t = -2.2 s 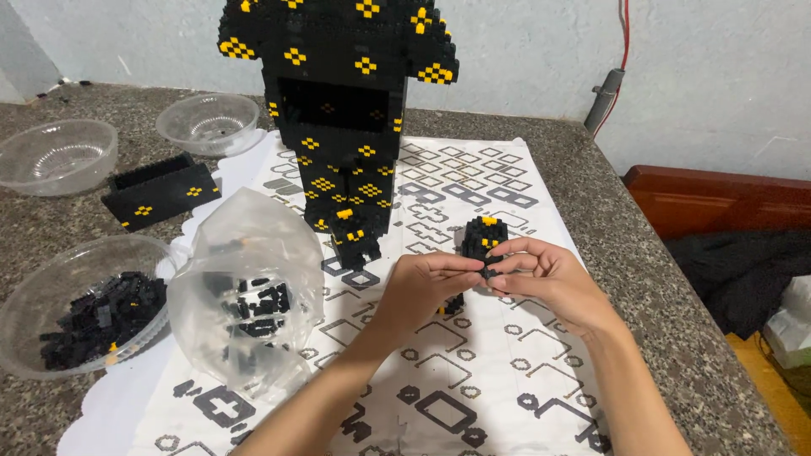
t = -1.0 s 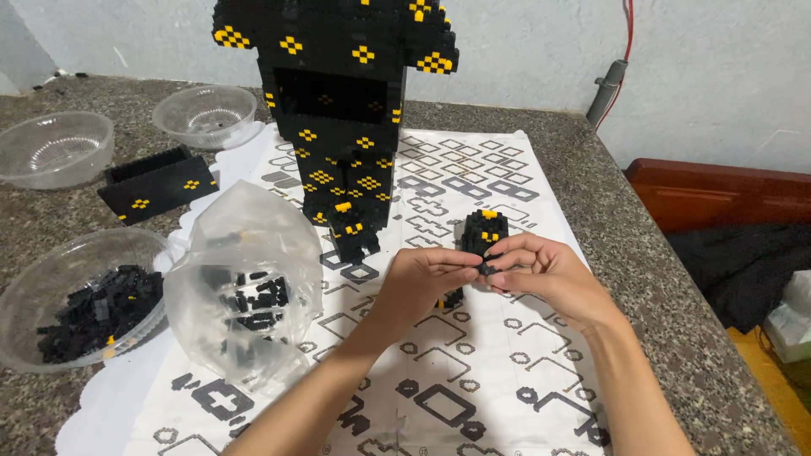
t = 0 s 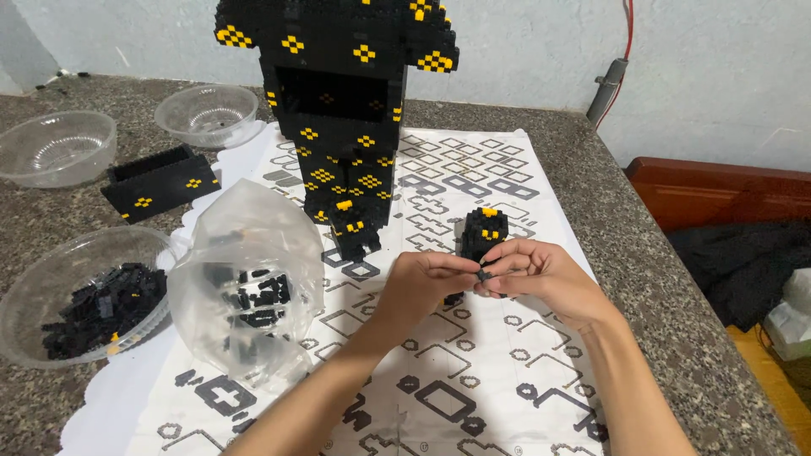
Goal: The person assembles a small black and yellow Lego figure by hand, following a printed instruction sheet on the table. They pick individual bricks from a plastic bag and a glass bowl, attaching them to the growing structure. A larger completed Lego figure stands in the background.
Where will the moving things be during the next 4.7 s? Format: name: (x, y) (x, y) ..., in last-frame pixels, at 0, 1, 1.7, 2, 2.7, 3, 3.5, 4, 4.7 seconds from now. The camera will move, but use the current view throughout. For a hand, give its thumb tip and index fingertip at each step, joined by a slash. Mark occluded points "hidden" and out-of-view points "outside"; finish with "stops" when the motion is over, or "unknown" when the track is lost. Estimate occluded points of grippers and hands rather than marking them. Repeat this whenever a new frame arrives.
thin black Lego strip assembly: (483, 275) (483, 291) (494, 309) stops
small white plastic hammer tool: hidden (446, 274) (491, 288) (499, 291) (505, 279) (496, 293) (508, 270) (494, 289) (456, 257)
left hand: (472, 282)/(476, 267) (453, 261)/(450, 256) (480, 293)/(481, 297) (486, 300)/(502, 291) (484, 290)/(506, 278) (482, 303)/(498, 287) (489, 280)/(510, 265) (480, 295)/(495, 287) (450, 260)/(456, 250)
right hand: (490, 287)/(484, 260) (497, 301)/(489, 277) (501, 305)/(488, 283) stops

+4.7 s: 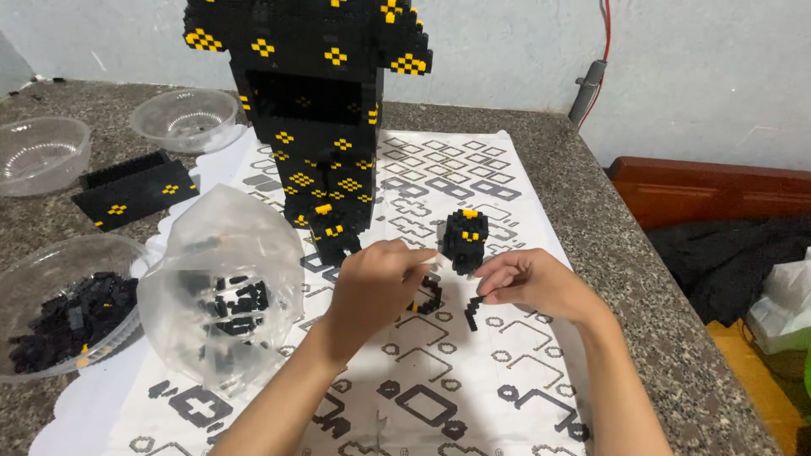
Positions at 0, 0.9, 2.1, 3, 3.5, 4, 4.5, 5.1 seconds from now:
thin black Lego strip assembly: (473, 310) (467, 276) (466, 263) (429, 257) (436, 261) (442, 265) (450, 267) (452, 269)
left hand: (429, 263)/(435, 252) (453, 283)/(459, 278) (448, 273)/(458, 269) (420, 257)/(421, 257) (424, 264)/(424, 265) (426, 265)/(427, 264) (428, 268)/(429, 269) (430, 272)/(430, 274)
right hand: (485, 307)/(473, 283) (494, 277)/(490, 241) (491, 262)/(491, 240) (249, 304)/(242, 300) (260, 315)/(241, 297) (248, 327)/(203, 323) (269, 341)/(204, 317) (238, 324)/(225, 315)

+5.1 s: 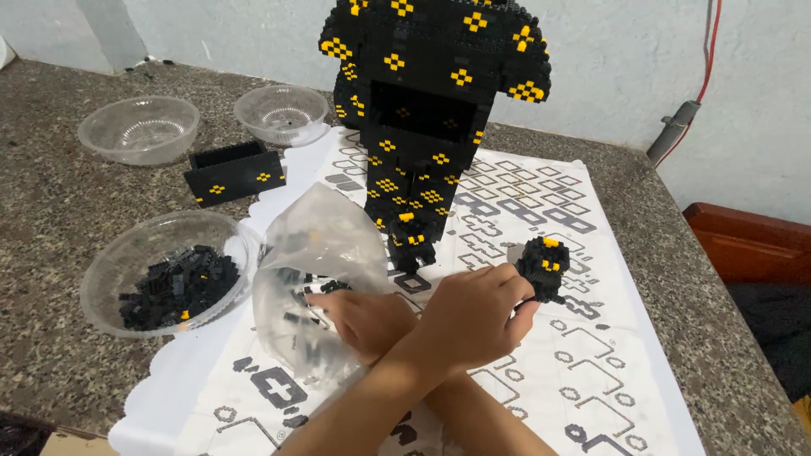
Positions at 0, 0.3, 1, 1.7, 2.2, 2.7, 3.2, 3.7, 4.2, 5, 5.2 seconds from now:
thin black Lego strip assembly: (550, 299) (551, 301) (552, 300) (550, 305) (550, 305) (554, 310) (560, 314) (569, 312) (571, 313) (575, 310) (582, 326)
left hand: (526, 298)/(523, 300) (527, 299)/(524, 301) (531, 306)/(524, 301) (534, 310)/(520, 308) (534, 311)/(518, 310) (538, 315)/(520, 315) (543, 317)/(526, 318) (552, 317)/(548, 308) (554, 318)/(549, 310) (554, 318)/(554, 306) (564, 331)/(555, 326)
right hand: (329, 317)/(317, 306) (330, 314)/(308, 284) (298, 337)/(289, 276) (311, 369)/(299, 306) (341, 313)/(314, 296) (351, 338)/(328, 299) (347, 334)/(327, 298) (374, 287)/(358, 263) (385, 293)/(357, 263) (386, 290)/(366, 273) (340, 292)/(370, 256)

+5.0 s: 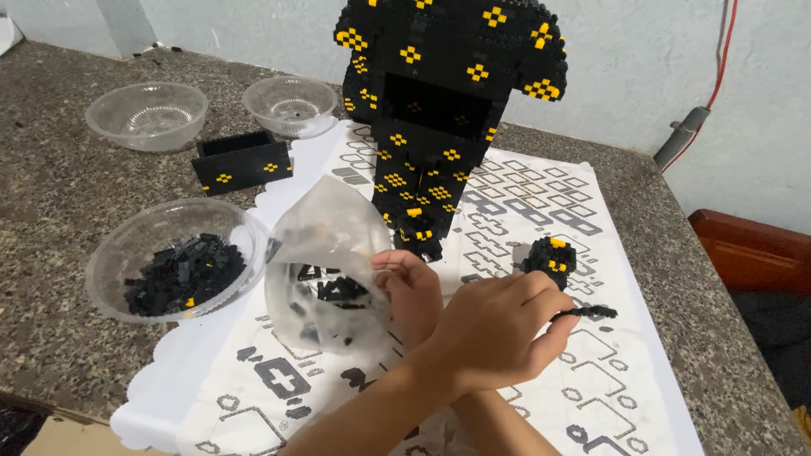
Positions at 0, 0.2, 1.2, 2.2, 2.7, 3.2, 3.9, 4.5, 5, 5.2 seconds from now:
thin black Lego strip assembly: (588, 312) (595, 327) (597, 334) (599, 335) (598, 335) (601, 335) (601, 333) (605, 321) (607, 303) (554, 266)
clear plastic bag of black bricks: (329, 271) (336, 277) (339, 284) (334, 287) (333, 288) (330, 290) (328, 293) (328, 293) (335, 290) (335, 290)
small black Lego brick: hidden hidden hidden hidden hidden hidden hidden (333, 297) (412, 292) (445, 290)
left hand: (567, 319)/(567, 306) (576, 331)/(566, 327) (581, 339)/(568, 335) (581, 338)/(570, 334) (581, 340)/(568, 335) (580, 339)/(575, 329) (580, 338)/(576, 328) (581, 325)/(570, 322) (580, 308)/(573, 310) (544, 268)/(545, 264)
right hand: (393, 284)/(374, 266) (348, 284)/(379, 250) (382, 279)/(365, 272) (320, 321)/(319, 285) (317, 328)/(314, 290) (318, 339)/(337, 304) (319, 332)/(343, 313) (332, 303)/(340, 297) (344, 279)/(347, 277) (371, 290)/(377, 273)

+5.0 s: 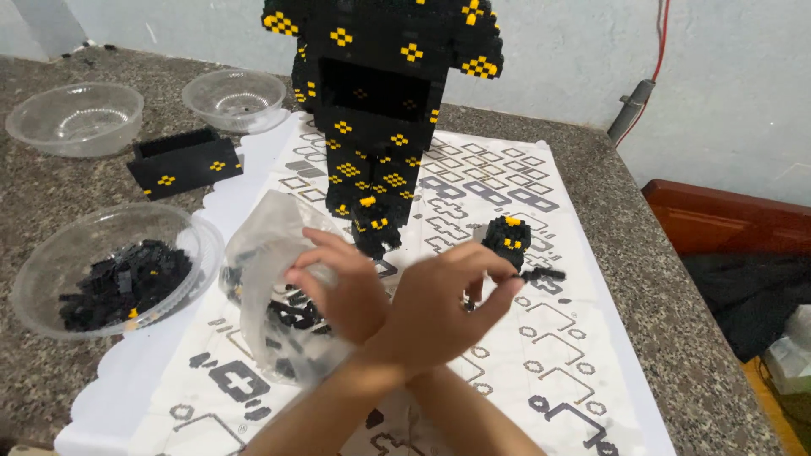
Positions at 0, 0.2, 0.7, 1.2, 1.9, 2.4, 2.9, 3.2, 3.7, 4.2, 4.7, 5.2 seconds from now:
thin black Lego strip assembly: (542, 274) (492, 242) (386, 174) (455, 192) (504, 237) (508, 238) (487, 234) (488, 234) (488, 238) (497, 242) (504, 245) (504, 243)
small black Lego brick: (366, 282) (399, 277) (484, 263) (545, 240) (588, 227) (587, 230) (586, 229) (585, 230) (583, 232) (536, 252) (501, 265) (502, 264)
left hand: (517, 281)/(512, 283) (479, 244)/(481, 241) (372, 196)/(379, 198) (438, 208)/(448, 211) (484, 246)/(485, 251) (490, 252)/(492, 259) (477, 241)/(483, 246) (479, 247)/(480, 240) (478, 255)/(477, 240) (487, 261)/(487, 250) (492, 265)/(490, 253) (495, 261)/(495, 244)
right hand: (291, 274)/(294, 272) (321, 283)/(325, 266) (498, 268)/(493, 256) (551, 245)/(550, 236) (593, 233)/(590, 213) (595, 233)/(593, 221) (593, 233)/(593, 223) (592, 235)/(591, 222) (588, 237)/(587, 223) (546, 251)/(536, 244) (507, 270)/(504, 260) (510, 270)/(507, 256)

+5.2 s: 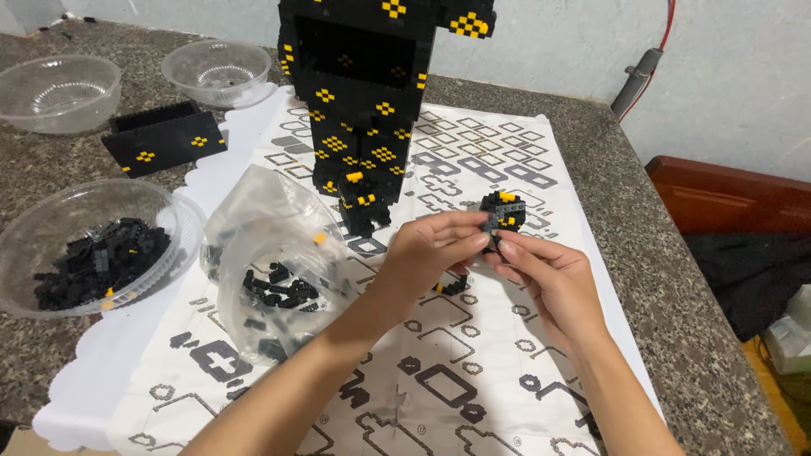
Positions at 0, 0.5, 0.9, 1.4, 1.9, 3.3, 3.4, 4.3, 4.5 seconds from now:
thin black Lego strip assembly: (497, 219) (494, 217) (493, 218) (490, 230) (491, 225) (490, 227) (490, 227) (490, 303) (492, 307)
left hand: (486, 237)/(487, 221) (484, 235)/(483, 219) (482, 236)/(481, 220) (479, 234)/(483, 222) (481, 234)/(479, 219) (480, 233)/(477, 217) (482, 234)/(478, 219) (380, 270)/(411, 257) (388, 260)/(402, 250)
right hand: (503, 248)/(500, 234) (503, 251)/(506, 233) (495, 253)/(500, 234) (490, 256)/(498, 236) (494, 254)/(503, 236) (491, 256)/(503, 223) (490, 257)/(503, 223) (500, 324)/(503, 297) (508, 322)/(500, 282)

